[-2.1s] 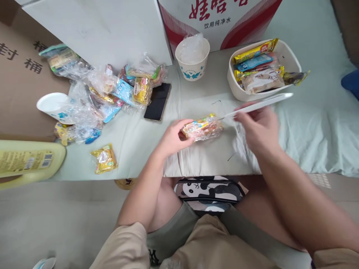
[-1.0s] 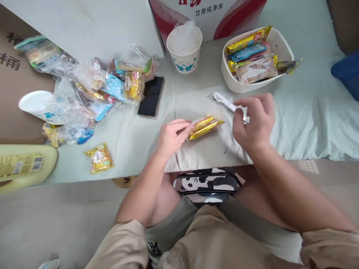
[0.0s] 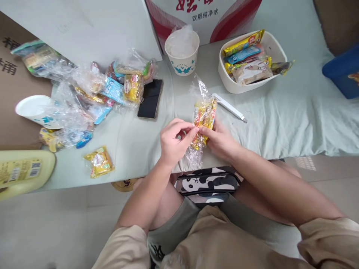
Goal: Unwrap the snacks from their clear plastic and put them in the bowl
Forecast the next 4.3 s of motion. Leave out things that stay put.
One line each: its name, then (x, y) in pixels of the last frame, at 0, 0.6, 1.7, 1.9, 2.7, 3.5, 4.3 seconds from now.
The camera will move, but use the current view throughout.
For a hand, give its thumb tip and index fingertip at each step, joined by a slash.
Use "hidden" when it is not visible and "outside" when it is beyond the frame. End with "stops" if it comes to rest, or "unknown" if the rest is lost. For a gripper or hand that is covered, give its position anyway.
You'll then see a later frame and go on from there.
bunch of yellow snack bars: (204, 120) (190, 121) (189, 125) (191, 122) (184, 113) (206, 118) (209, 117)
clear plastic wrapper: (201, 126) (196, 115) (199, 121) (200, 117) (196, 106) (207, 129) (201, 121)
left hand: (197, 128)/(195, 130) (198, 121)/(195, 113) (194, 122)/(194, 117) (197, 121)/(190, 113) (192, 112)/(180, 105) (202, 121)/(205, 107) (185, 122)/(196, 110)
right hand: (196, 128)/(198, 118) (205, 121)/(204, 114) (234, 94)/(228, 100) (222, 102)/(222, 100) (204, 120)/(200, 123) (201, 125)/(194, 119) (209, 117)/(223, 96)

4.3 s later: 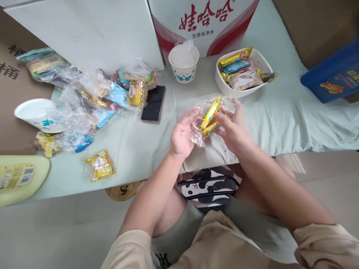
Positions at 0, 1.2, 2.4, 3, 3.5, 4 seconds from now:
bunch of yellow snack bars: (211, 117) (210, 128) (235, 53) (235, 53) (235, 53) hidden
clear plastic wrapper: (205, 121) (146, 116) (156, 121) (162, 124) (162, 130) (165, 137)
white tub of snacks: (244, 72) (244, 72) (244, 72) (239, 67) (267, 42) (265, 7)
left hand: (191, 121)/(200, 111) (104, 99)/(107, 107) (126, 106)/(126, 107) (129, 101)/(133, 109) (140, 116)/(141, 125) (135, 122)/(140, 131)
right hand: (212, 117)/(222, 99) (209, 132)/(208, 129) (239, 74)/(241, 31) (240, 84)/(237, 73) (266, 59)/(267, 44) (252, 42)/(260, 14)

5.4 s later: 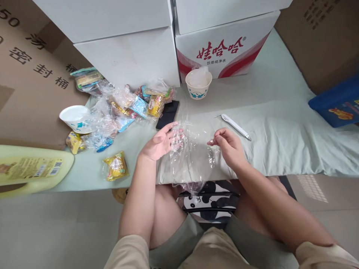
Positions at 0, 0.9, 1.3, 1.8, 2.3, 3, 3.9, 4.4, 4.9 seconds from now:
clear plastic wrapper: (192, 155) (199, 139) (200, 153) (193, 170) (198, 138) (195, 162) (197, 148) (207, 147) (203, 148)
left hand: (169, 141)/(177, 126) (177, 139)/(173, 126) (178, 144)/(173, 145) (190, 137)/(186, 141) (176, 128)/(184, 127) (193, 136)/(187, 137) (198, 145)/(190, 135) (192, 145)/(194, 144) (199, 146)/(195, 131)
right hand: (214, 136)/(213, 137) (221, 138)/(219, 124) (223, 141)/(228, 147) (200, 159)/(196, 150) (204, 143)/(205, 145) (199, 161)/(198, 163) (204, 145)/(199, 142) (215, 146)/(208, 148) (207, 144)/(217, 123)

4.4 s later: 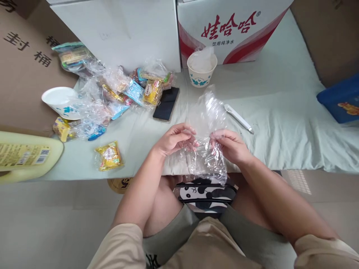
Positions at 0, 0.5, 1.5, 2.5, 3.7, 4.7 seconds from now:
clear plastic wrapper: (208, 138) (203, 140) (207, 126) hidden hidden hidden
paper cup stuffed with plastic: (202, 69) (202, 69) (202, 69) (202, 76) (275, 30) hidden
empty paper cup with blue print: (62, 103) (62, 103) (62, 103) (62, 103) (62, 103) (23, 109)
left hand: (192, 136)/(194, 134) (198, 137)/(195, 120) (202, 130)/(202, 126) (184, 123)/(184, 125) (184, 119)/(185, 122) (166, 127)/(172, 125)
right hand: (216, 137)/(208, 139) (208, 135)/(219, 113) (208, 130)/(214, 128) (187, 66)/(192, 67) (269, 89)/(274, 83) (34, 110)/(34, 109)

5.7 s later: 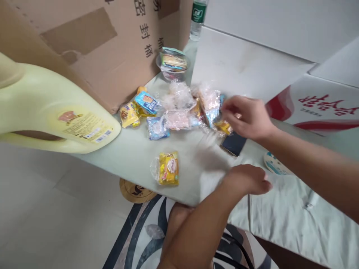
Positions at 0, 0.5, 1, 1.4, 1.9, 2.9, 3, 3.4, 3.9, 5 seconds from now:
empty paper cup with blue print: (276, 163) (276, 163) (276, 163) (276, 163) (276, 163) (276, 163) (276, 163) (276, 163) (324, 190) (316, 171)
clear plastic bowl: (172, 68) (173, 69) (165, 62) (219, 62) (259, 92) (324, 142) stops
stack of green and blue snack packets: (173, 60) (173, 60) (168, 39) (195, 64) (221, 89) stops
red and brown snack packets: hidden hidden (167, 71) (211, 103) (275, 150) (275, 150) (275, 144) (354, 208) (322, 234) (301, 209)
clear plastic wrapper: hidden hidden hidden hidden (285, 151) (279, 146) (278, 146) outside (336, 242) (301, 208)
left hand: (266, 187)/(259, 189) (253, 166)/(242, 167) (244, 158)/(235, 162) (264, 169)/(255, 176) (258, 167)/(252, 175) (278, 175)/(273, 178) (278, 173)/(272, 176) (313, 198)/(291, 190) (323, 243)/(295, 223) (295, 210)/(269, 203)
right hand: (227, 115)/(225, 113) (169, 78)/(175, 77) (172, 64)/(174, 70) (237, 69)/(246, 76) unknown

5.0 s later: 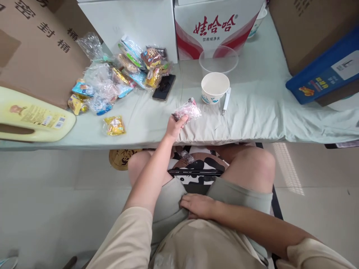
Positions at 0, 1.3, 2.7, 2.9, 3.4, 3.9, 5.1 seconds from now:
red and brown snack packets: (187, 111) (194, 113) (196, 106) (198, 107) (186, 115) (187, 121) (226, 77)
clear plastic wrapper: (189, 111) (196, 113) (195, 105) (187, 106) (196, 113) (192, 124) (186, 122)
left hand: (189, 115)/(182, 121) (196, 115)/(189, 120) (194, 103)/(192, 106) (176, 95)/(176, 101) (178, 121)/(178, 114) (180, 125)/(180, 123) (175, 107)/(173, 112)
right hand: (189, 221)/(181, 209) (184, 205)/(184, 201) (209, 116)/(207, 105) (202, 114)/(197, 111) (209, 116)/(205, 109) (197, 132)/(195, 134) (220, 83)/(229, 66)

